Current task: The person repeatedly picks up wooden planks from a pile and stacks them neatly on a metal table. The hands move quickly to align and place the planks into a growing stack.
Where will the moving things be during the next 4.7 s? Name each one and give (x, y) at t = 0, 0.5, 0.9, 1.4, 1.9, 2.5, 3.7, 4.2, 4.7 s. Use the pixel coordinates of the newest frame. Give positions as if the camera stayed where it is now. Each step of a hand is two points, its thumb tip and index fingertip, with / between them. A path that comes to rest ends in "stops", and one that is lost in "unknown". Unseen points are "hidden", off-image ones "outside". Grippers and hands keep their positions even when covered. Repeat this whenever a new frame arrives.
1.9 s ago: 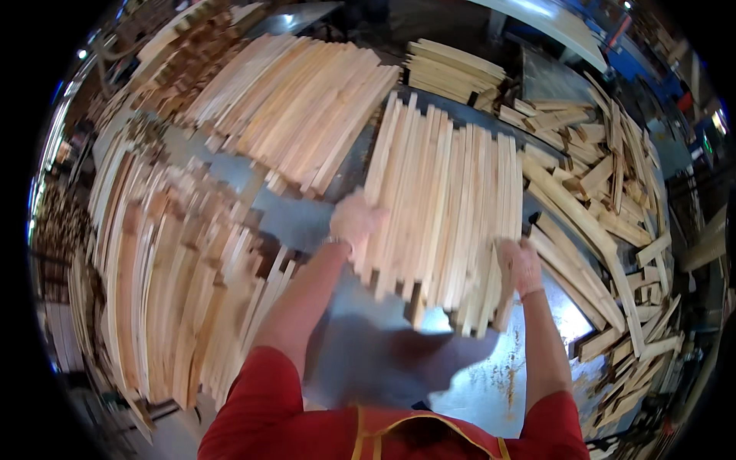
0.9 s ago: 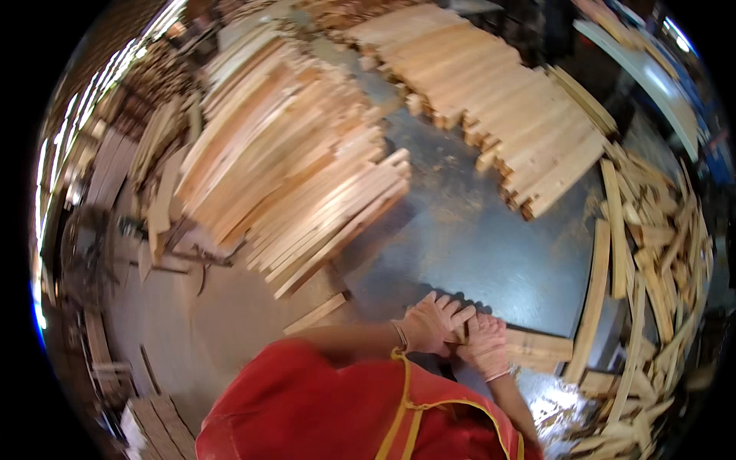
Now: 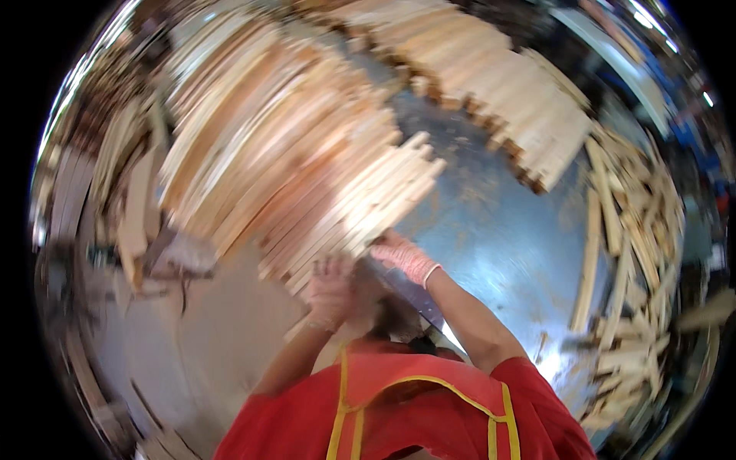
small bunch of wooden planks: (374, 219) (355, 218) (355, 218) (355, 218) hidden hidden hidden hidden hidden
wooden plank: (588, 259) (589, 249) (556, 262) (530, 273) (430, 243) (403, 225) hidden hidden hidden
wooden plank: hidden hidden hidden hidden (571, 314) (524, 306) (394, 221) (384, 234) (384, 234)
wooden plank: hidden hidden hidden hidden hidden (567, 382) (553, 366) (544, 272) (469, 245)
wooden plank: hidden hidden hidden hidden hidden hidden (648, 286) (648, 286) (576, 271)
left hand: (356, 286)/(350, 258) (415, 284)/(423, 253) (517, 315)/(512, 286) (506, 306)/(508, 285) (345, 286)/(334, 292) (476, 311)/(493, 278) (356, 261)/(359, 234) (494, 299)/(488, 277) (439, 286)/(434, 269)
right hand: (373, 253)/(377, 239) (571, 293)/(586, 288) (563, 302)/(566, 294) (567, 300)/(574, 297) (531, 316)/(542, 297) (562, 310)/(570, 305) (526, 347)/(553, 328) (557, 253)/(543, 257) (554, 294)/(564, 273)

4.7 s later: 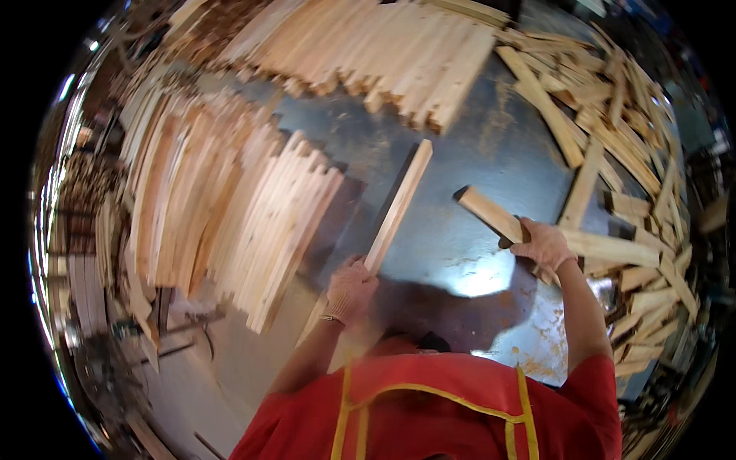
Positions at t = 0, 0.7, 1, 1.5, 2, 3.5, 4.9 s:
wooden plank: (385, 230) (309, 252) hidden hidden hidden hidden hidden
wooden plank: (506, 224) (363, 237) (315, 252) (315, 252) (315, 252) hidden hidden
wooden plank: hidden (565, 260) (575, 260) (533, 269) (422, 255) (318, 263) hidden
wooden plank: hidden hidden (612, 266) (564, 274) (462, 281) (327, 271) hidden
wooden plank: hidden hidden hidden hidden hidden (503, 278) (336, 281)
wooden plank: hidden hidden hidden (668, 281) (668, 281) (573, 249) (559, 260)
left hand: (369, 281)/(362, 263) (336, 278)/(333, 260) (315, 268)/(302, 236) (455, 306)/(465, 267) (388, 317)/(388, 291) (432, 314)/(434, 274) (379, 322)/(373, 285)
right hand: (512, 251)/(524, 221) (393, 254)/(404, 241) (526, 253)/(529, 232) (591, 261)/(604, 269) (459, 274)/(464, 263) (592, 248)/(606, 237) (537, 271)/(541, 243)

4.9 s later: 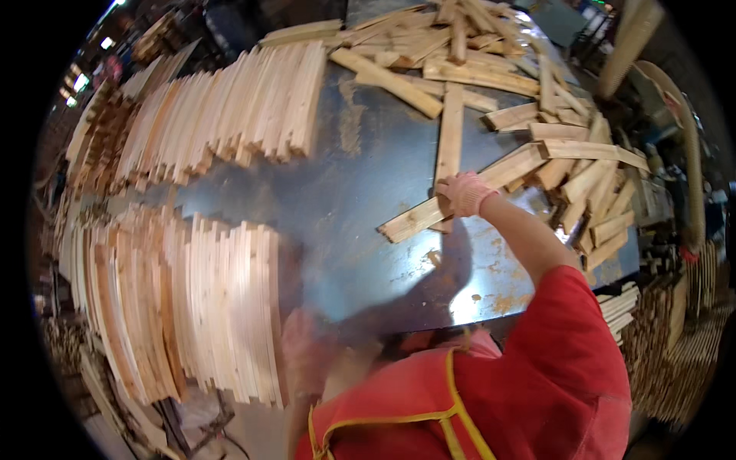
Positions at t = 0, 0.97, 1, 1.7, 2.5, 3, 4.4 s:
wooden plank: (460, 193) (276, 268) (267, 274) (282, 317) hidden hidden hidden
wooden plank: (450, 149) (388, 252) (374, 269) (380, 210) (578, 346) hidden hidden
wooden plank: hidden hidden hidden (479, 222) (463, 181) (368, 251) (352, 268)
wooden plank: hidden hidden hidden hidden (473, 222) (494, 191) (360, 266)
wooden plank: hidden (488, 196) (488, 196) (488, 196) (488, 196) (488, 196) (463, 170)
left hand: (332, 335)/(307, 305) (316, 314)/(302, 290) (306, 320)/(290, 293) (370, 321)/(350, 283) (418, 227)/(397, 191) (358, 294)/(335, 270) (371, 285)/(350, 286)
right hand: (448, 215)/(439, 190) (387, 269)/(388, 241) (376, 293)/(372, 262) (360, 271)/(364, 256) (594, 329)/(595, 337) (504, 236)/(517, 208) (441, 186)/(430, 161)

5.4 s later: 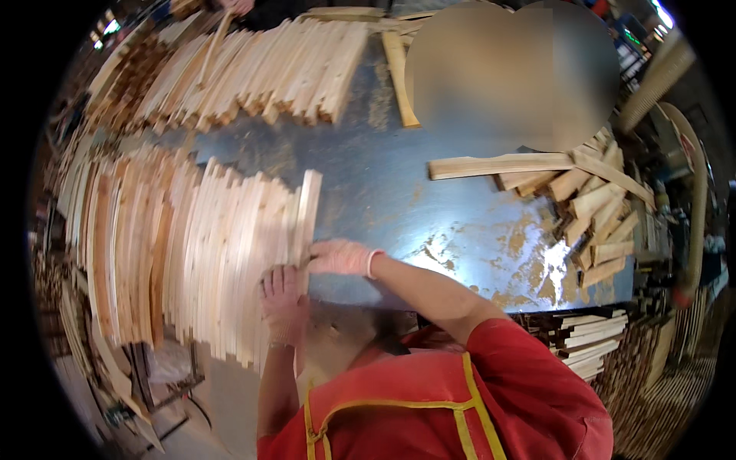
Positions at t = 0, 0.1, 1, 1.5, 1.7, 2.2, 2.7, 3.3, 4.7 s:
wooden plank: (305, 247) (305, 255) (303, 266) hidden hidden hidden hidden hidden hidden
wooden plank: (500, 166) (500, 166) (409, 223) (331, 269) (322, 270) hidden hidden hidden hidden
wooden plank: hidden hidden (507, 167) (434, 205) (367, 259) (315, 272) (315, 272) hidden hidden
wooden plank: hidden hidden hidden hidden hidden (516, 168) (441, 211) (361, 248) (324, 250)
wooden plank: hidden hidden hidden hidden hidden hidden (536, 178) (460, 214) (335, 243)
left hand: (305, 295)/(290, 269) (301, 293)/(289, 265) (389, 280)/(372, 253) (336, 312)/(320, 286) (293, 323)/(265, 311) (241, 365)/(235, 363) (410, 287)/(397, 245) (369, 314)/(355, 295) (333, 269)/(318, 244)
right hand: (315, 275)/(311, 261) (362, 224)/(364, 204) (519, 183)/(516, 155) (444, 209)/(431, 206) (357, 269)/(375, 261) (452, 198)/(441, 170) (505, 172)/(498, 141) (455, 192)/(456, 180) (404, 239)/(402, 231)

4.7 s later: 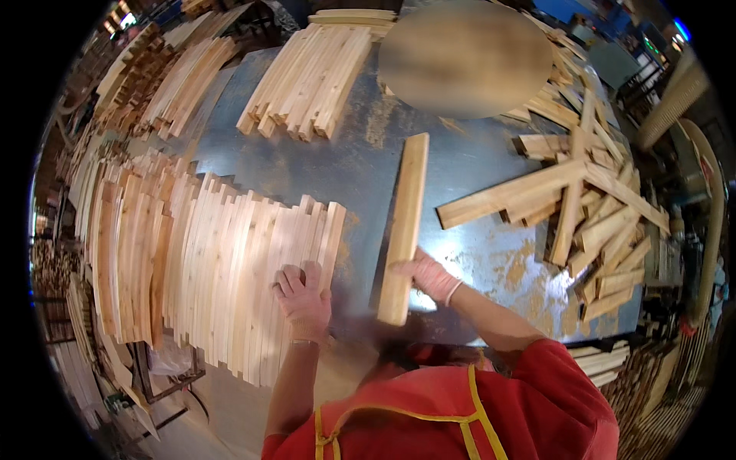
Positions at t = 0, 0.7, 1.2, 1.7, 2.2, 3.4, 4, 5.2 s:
wooden plank: (325, 264) (323, 285) hidden hidden hidden hidden hidden hidden
wooden plank: (404, 228) (445, 215) (445, 215) (440, 216) (302, 303) hidden hidden hidden
small bunch of wooden planks: (512, 193) (577, 175) (541, 173) (492, 223) (385, 287) (337, 279) hidden hidden
wooden plank: hidden hidden hidden hidden (539, 200) (536, 197) (359, 288) (375, 287)
wooden plank: hidden hidden hidden hidden hidden hidden (543, 200) (488, 233)
left hand: (322, 290)/(307, 265) (322, 299)/(311, 266) (316, 304)/(306, 273) (387, 273)/(382, 242) (344, 371)/(327, 344) (351, 306)/(323, 276) (357, 318)/(348, 290) (453, 316)/(452, 283)
right hand: (394, 266)/(395, 254) (537, 174)/(542, 152) (531, 178)/(536, 148) (489, 204)/(485, 180) (384, 273)/(402, 259) (526, 224)/(522, 193) (410, 239)/(411, 211) (569, 272)/(580, 255)

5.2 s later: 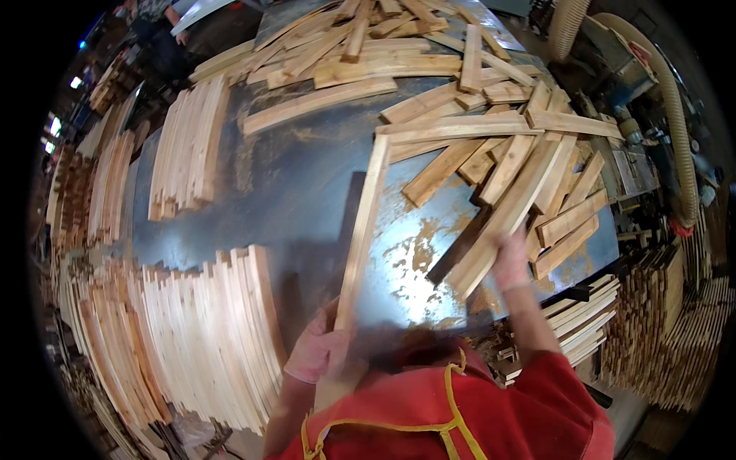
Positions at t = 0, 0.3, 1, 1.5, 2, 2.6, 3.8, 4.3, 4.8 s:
wooden plank: (362, 236) (326, 294) (287, 322) (287, 322) (287, 322) hidden hidden hidden hidden
wooden plank: (506, 219) (341, 280) (297, 318) (297, 318) (297, 318) hidden hidden hidden hidden
small bunch of wooden planks: (460, 132) (460, 132) (427, 133) (367, 176) (330, 220) (294, 329) (294, 329) (294, 329) (312, 321)
wooden plank: hidden hidden hidden hidden (384, 223) (400, 208) (300, 322) (314, 348) (322, 320)
pair of wooden planks: hidden hidden hidden hidden hidden hidden (466, 266) (325, 330) (343, 310)
left hand: (347, 333)/(348, 297) (342, 361)/(338, 344) (291, 343)/(273, 329) (288, 337)/(276, 329) (363, 355)/(335, 328) (310, 344)/(289, 322) (313, 343)/(295, 321) (254, 419)/(254, 414) (305, 402)/(301, 400)
right hand: (491, 236)/(504, 209) (349, 351)/(354, 320) (428, 156)/(423, 116) (408, 183)/(383, 149) (338, 260)/(329, 231) (392, 220)/(381, 197) (452, 302)/(471, 264) (317, 335)/(334, 324) (321, 314)/(334, 269)

